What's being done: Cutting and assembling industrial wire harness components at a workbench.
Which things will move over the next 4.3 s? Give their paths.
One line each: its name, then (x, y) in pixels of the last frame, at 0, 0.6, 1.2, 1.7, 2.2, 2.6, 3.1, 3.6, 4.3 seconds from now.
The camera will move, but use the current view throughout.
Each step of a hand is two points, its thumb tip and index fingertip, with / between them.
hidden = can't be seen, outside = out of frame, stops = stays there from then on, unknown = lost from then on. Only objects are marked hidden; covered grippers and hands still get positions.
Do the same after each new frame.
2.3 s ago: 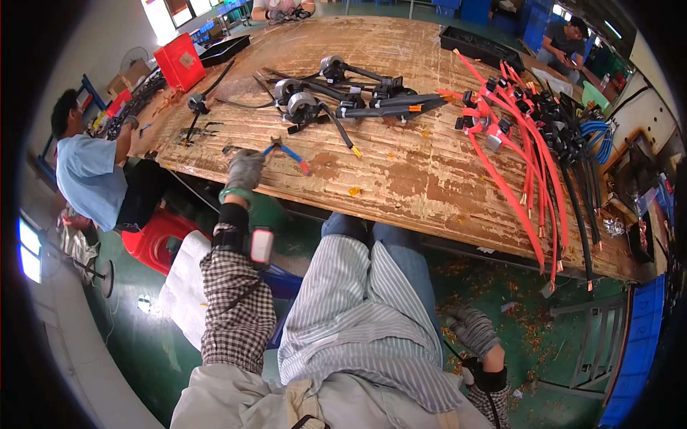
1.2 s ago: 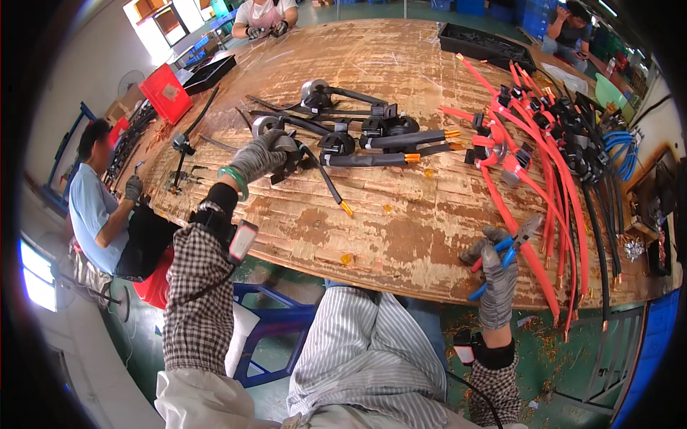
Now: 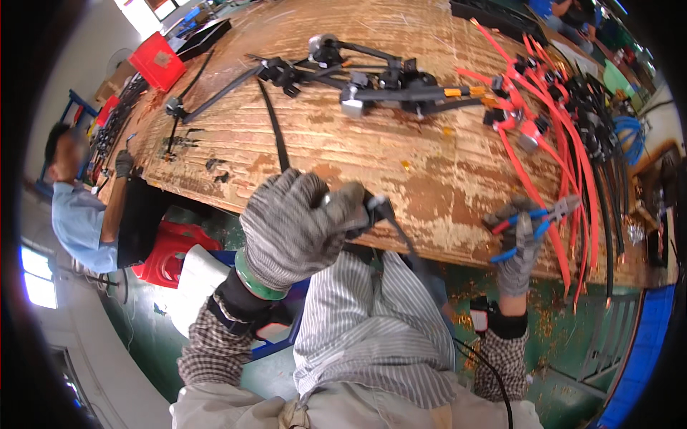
blue-handled cutting pliers: (542, 220) (552, 222) (510, 205) (453, 203) (475, 186) (475, 181) (473, 175) (470, 181) (476, 185)
black wire harness with ring core: (349, 212) (343, 164) (331, 170) (332, 166) (334, 170) (333, 170) (333, 170) (338, 160) (356, 150)
left hand: (347, 217)/(356, 187) (342, 166)/(343, 136) (431, 174)/(430, 169) (436, 155)/(435, 154) (436, 159)/(437, 154) (436, 160)/(442, 155) (436, 160)/(438, 148) (430, 165)/(437, 157) (469, 183)/(452, 161)
right hand: (523, 214)/(518, 199) (539, 214)/(531, 197) (486, 202)/(484, 191) (454, 180)/(462, 169) (469, 194)/(483, 157) (474, 187)/(487, 144) (479, 174)/(491, 151) (460, 178)/(470, 145) (456, 190)/(468, 175)

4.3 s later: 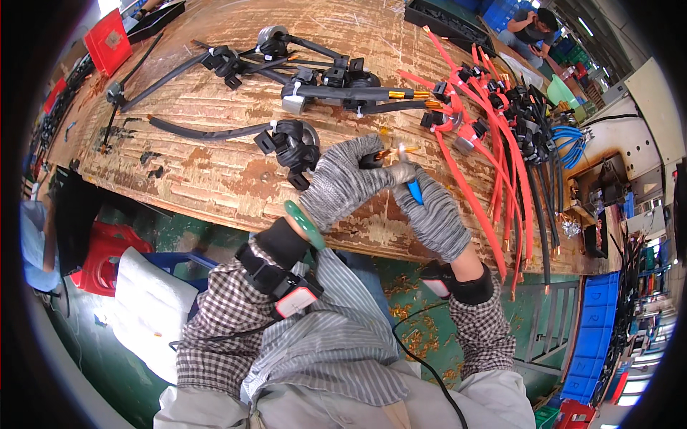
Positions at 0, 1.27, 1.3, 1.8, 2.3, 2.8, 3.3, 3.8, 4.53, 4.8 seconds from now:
left hand: (406, 180)/(388, 159) (393, 165)/(399, 155) (392, 165)/(397, 155) (389, 169)/(390, 160) (381, 171)/(383, 160) (368, 174)/(374, 165) (381, 185)/(388, 160) (386, 186)/(382, 155) (360, 222)/(369, 207) (361, 198)/(369, 182)
right hand: (392, 187)/(403, 173) (422, 194)/(446, 173) (422, 194)/(446, 173) (418, 192)/(441, 168) (409, 203)/(416, 204) (413, 176)/(424, 139) (396, 200)/(404, 189) (408, 185)/(424, 161) (382, 221)/(397, 234) (486, 196)/(469, 212)

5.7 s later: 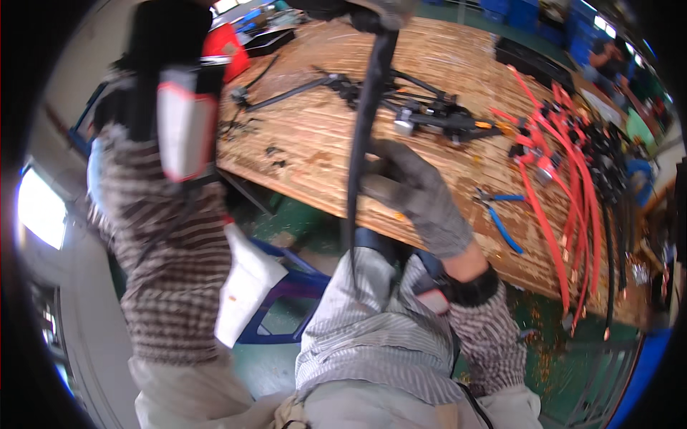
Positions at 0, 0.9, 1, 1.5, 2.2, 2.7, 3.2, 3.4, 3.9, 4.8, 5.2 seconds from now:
blue-handled cutting pliers: (495, 208) (495, 208) (495, 208) (495, 208) (525, 190) (543, 236) (518, 228) (517, 227) (515, 225) (516, 222) (511, 229)
black wire harness with ring core: hidden (369, 144) (373, 147) (351, 137) (380, 134) (375, 134) (375, 135) (374, 134) (373, 134) (374, 131) (364, 133)
right hand: (365, 186)/(359, 145) (474, 266)/(471, 263) (482, 256)/(478, 250) (501, 228)/(510, 225) (522, 209)/(521, 202) (526, 233)/(523, 228) (508, 227)/(524, 203) (507, 224)/(523, 197) (511, 218)/(527, 199) (507, 211)/(522, 186) (492, 229)/(505, 209)

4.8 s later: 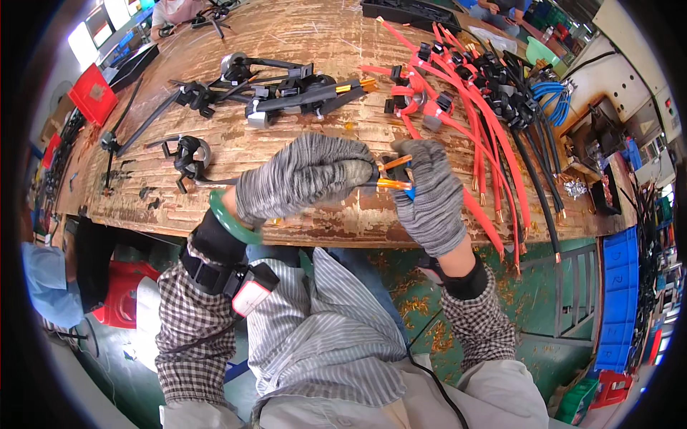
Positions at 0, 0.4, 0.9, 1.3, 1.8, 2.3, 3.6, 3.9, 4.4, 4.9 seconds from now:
blue-handled cutting pliers: (406, 186) (404, 192) (433, 199) (409, 181) (408, 176) (409, 174) (391, 179) (440, 183) (411, 178) (386, 167)
black wire harness with ring core: (190, 157) (193, 155) (199, 153) (201, 153) (201, 156) (214, 156) (209, 154) (205, 155) (276, 148) (210, 143)
left hand: (354, 198)/(371, 169) (393, 188)/(374, 164) (401, 152)/(404, 141) (392, 125)/(417, 122) (383, 136)/(407, 126) (396, 121)/(417, 120) (400, 158)/(367, 135) (392, 146)/(368, 120) (354, 104)/(357, 91) (364, 123)/(371, 84)
right hand: (390, 177)/(400, 145) (380, 201)/(391, 173) (415, 199)/(414, 188) (392, 186)/(409, 165) (392, 182)/(408, 164) (404, 182)/(420, 164) (368, 180)/(362, 180) (436, 157)/(415, 162) (397, 178)/(399, 174) (387, 167)/(396, 144)

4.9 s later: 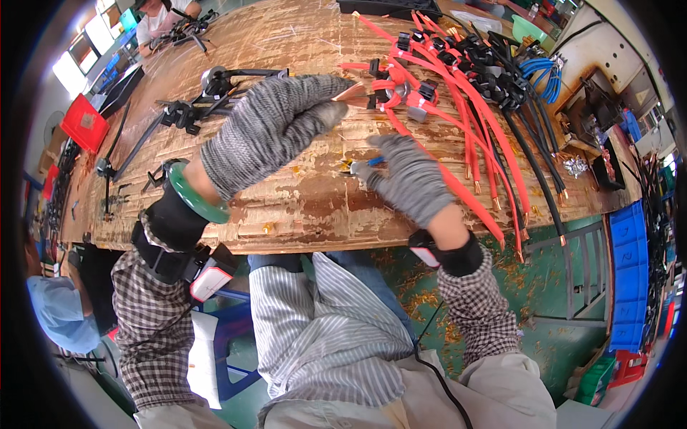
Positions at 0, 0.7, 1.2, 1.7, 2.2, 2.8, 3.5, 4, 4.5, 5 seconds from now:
blue-handled cutting pliers: (370, 165) (372, 172) (372, 172) (372, 172) (372, 172) (372, 172) (372, 172) (372, 172) (373, 166) (405, 164)
black wire harness with ring core: (170, 177) (180, 176) (181, 172) (185, 174) (447, 16) (507, 73) hidden hidden hidden hidden
black wire harness with ring core: (242, 121) (242, 121) (242, 121) (242, 121) (242, 121) (242, 121) (245, 118) (222, 120) (203, 198) (219, 190)
left hand: (334, 125)/(337, 84) (350, 224)/(354, 208) (204, 154)/(193, 137) (186, 171)/(187, 159) outside (241, 85)/(242, 65) (233, 115)/(240, 97) (219, 115)/(224, 95) (220, 202)/(229, 179) (311, 227)/(308, 203)
right hand: (371, 165)/(380, 140) (370, 226)/(382, 226) (409, 204)/(411, 214) (455, 188)/(442, 203) (575, 199)/(563, 203) (490, 266)/(454, 216) (340, 301)/(332, 278) (389, 195)/(402, 182) (394, 186)/(400, 179) (430, 181)/(425, 175)

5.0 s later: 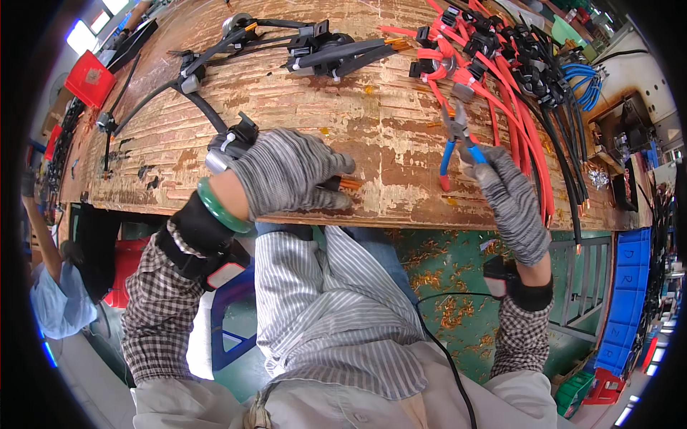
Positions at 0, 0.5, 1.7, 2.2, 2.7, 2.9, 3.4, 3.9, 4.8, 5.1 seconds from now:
blue-handled cutting pliers: (462, 145) (420, 182) (336, 195) (339, 175) (334, 168) (341, 158) (320, 180) (398, 129) (360, 170) (359, 169)
black wire harness with ring core: (234, 147) (209, 159) (209, 160) (209, 158) (209, 156) (210, 155) (212, 152) (218, 147) (252, 148) (250, 143)
left hand: (340, 199)/(338, 170) (291, 187)/(297, 177) (296, 184)/(298, 169) (281, 173)/(290, 156) (283, 151)/(293, 152) (285, 150)/(293, 152) (286, 149)/(293, 150) (294, 163)/(298, 147) (317, 140)/(339, 115) (325, 129)/(342, 108)
right hand: (479, 167)/(470, 159) (415, 201)/(418, 178) (348, 198)/(344, 151) (344, 180)/(350, 132) (342, 185)/(343, 137) (349, 168)/(350, 113) (332, 194)/(317, 200) (385, 148)/(384, 131) (367, 183)/(377, 144) (363, 180)/(375, 145)

